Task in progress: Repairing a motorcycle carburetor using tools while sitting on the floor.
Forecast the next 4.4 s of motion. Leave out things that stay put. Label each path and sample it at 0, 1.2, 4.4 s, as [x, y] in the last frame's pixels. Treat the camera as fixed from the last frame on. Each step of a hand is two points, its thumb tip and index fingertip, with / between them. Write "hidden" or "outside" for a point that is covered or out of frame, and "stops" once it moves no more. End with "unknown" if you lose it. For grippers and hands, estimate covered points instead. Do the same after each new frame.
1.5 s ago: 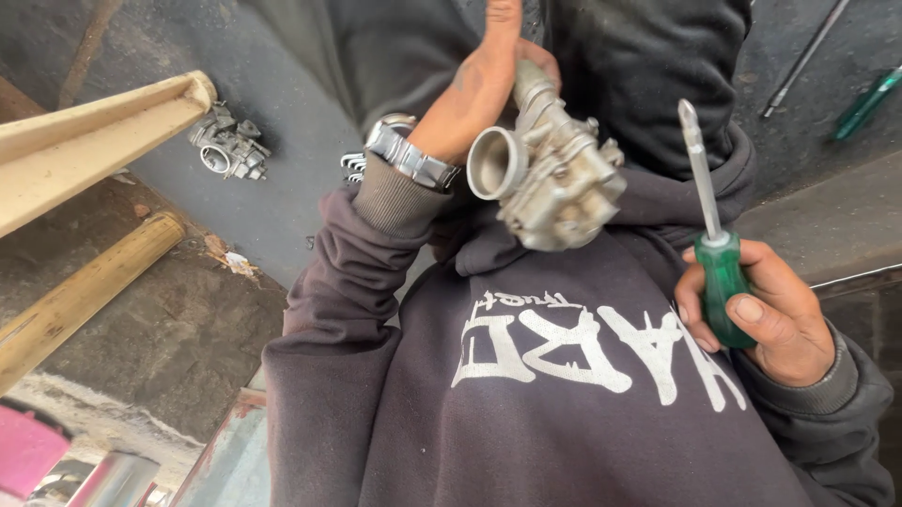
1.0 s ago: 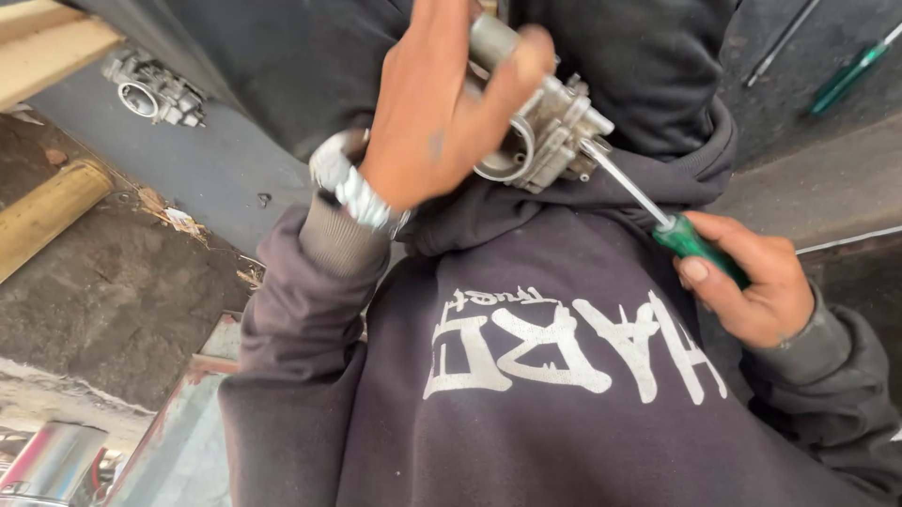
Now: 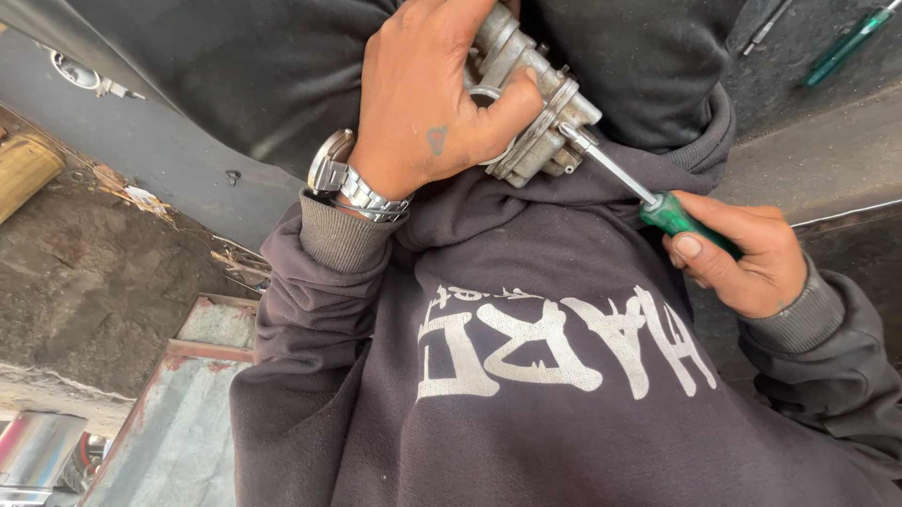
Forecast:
silver metal carburetor: [533, 107] [508, 76] hidden
thick green-handled screwdriver: [651, 201] [632, 226] [629, 183]
left hand: [513, 79]/[507, 19] [502, 44]/outside unknown
right hand: [685, 240]/[665, 199] [657, 257]/[630, 211] [647, 210]/[625, 181]

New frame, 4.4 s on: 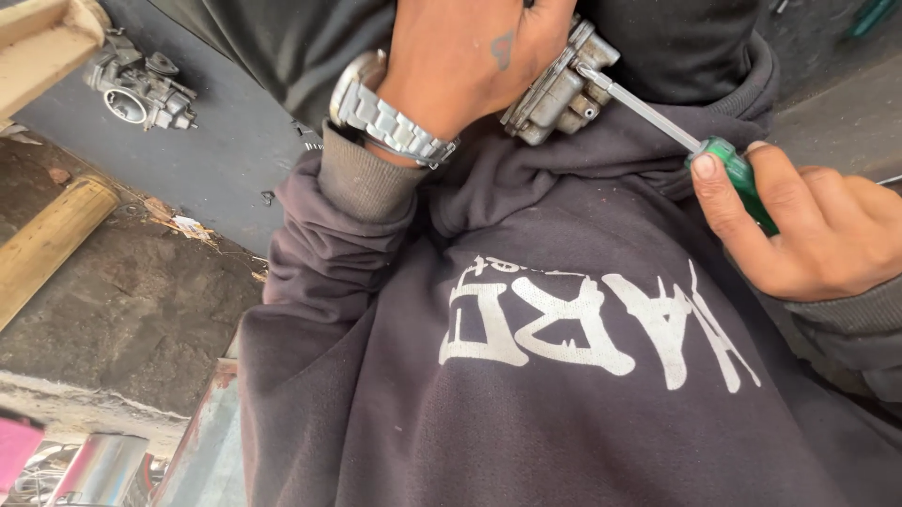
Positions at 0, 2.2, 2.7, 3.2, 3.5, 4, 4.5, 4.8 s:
silver metal carburetor: hidden [541, 101] [560, 114] [567, 121] [572, 119] [566, 85] [552, 52] [540, 61]
thick green-handled screwdriver: [698, 148] [676, 187] [676, 189] [687, 194] [706, 192] [736, 178] [656, 182] [650, 161]
right hand: [719, 176]/[695, 145] [700, 236]/[696, 186] [703, 237]/[698, 185] [709, 241]/[709, 181] [737, 240]/[714, 193] [809, 235]/[830, 203] [761, 411]/[798, 296] [688, 312]/[829, 222]

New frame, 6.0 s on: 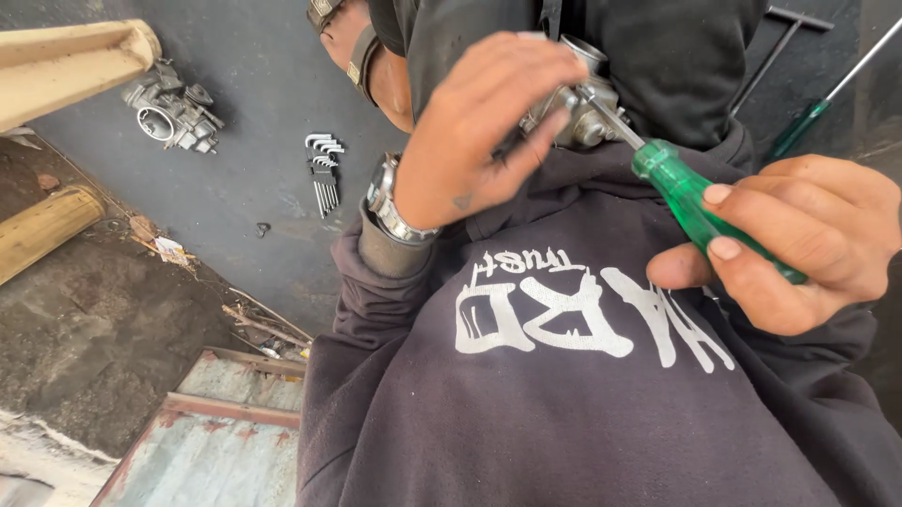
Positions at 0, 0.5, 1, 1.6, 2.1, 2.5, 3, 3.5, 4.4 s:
thick green-handled screwdriver: [662, 166] [668, 170] [710, 155] [667, 172] [650, 181] [697, 165] [698, 65] [704, 86] [695, 70]
dark T-handle socket wrench: [767, 63] [767, 63] [767, 63] [767, 63] outside outside hidden hidden outside
left hand: [561, 113]/[577, 64] [639, 173]/[680, 112] [677, 187]/[725, 144] [692, 142]/[701, 112] [683, 164]/[692, 123] [692, 141]/[737, 89] [674, 86]/[721, 25] [676, 112]/[720, 62] [677, 101]/[714, 55]
right hand: [646, 255]/[730, 236] [625, 239]/[696, 204] outside outside [744, 70]/[789, 64] [825, 33]/[841, 18] outside outside [800, 242]/[848, 199]

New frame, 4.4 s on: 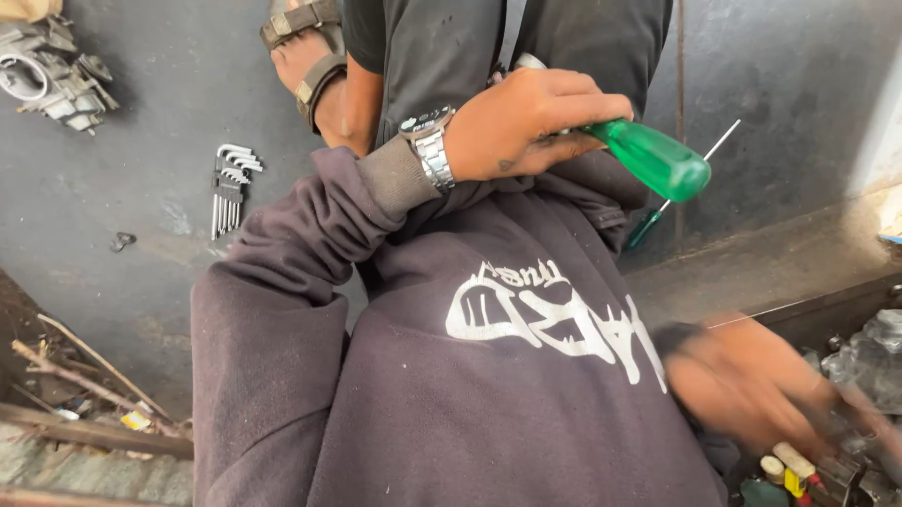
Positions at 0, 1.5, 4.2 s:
silver metal carburetor: [521, 66] [518, 89] [521, 200]
thick green-handled screwdriver: [612, 131] [579, 281] [607, 317]
dark T-handle socket wrench: [863, 415] [658, 35] hidden
left hand: [598, 153]/[625, 121] [558, 171]/[564, 118] [491, 204]/[516, 147]
right hand: [664, 277]/[688, 250] [619, 319]/[602, 276] [634, 343]/[610, 336]

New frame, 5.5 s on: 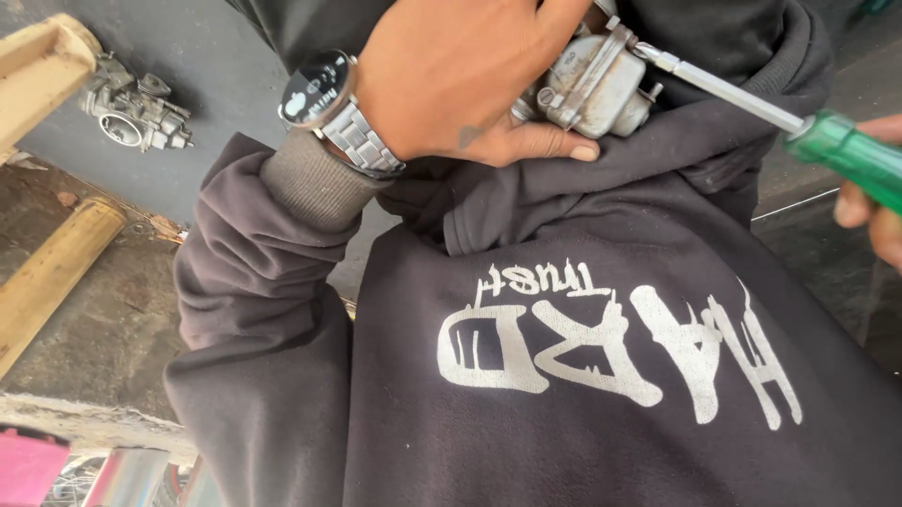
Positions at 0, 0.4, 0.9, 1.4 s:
silver metal carburetor: [589, 82] [578, 87] [571, 90] [559, 96]
thick green-handled screwdriver: [817, 137] [765, 167] [722, 175] [729, 180]
left hand: [577, 155]/[566, 10] [555, 163]/outside [557, 174]/outside [543, 178]/outside
right hand: [868, 189]/[829, 198] [803, 214]/[819, 178] [799, 234]/[785, 213] [771, 234]/[782, 213]

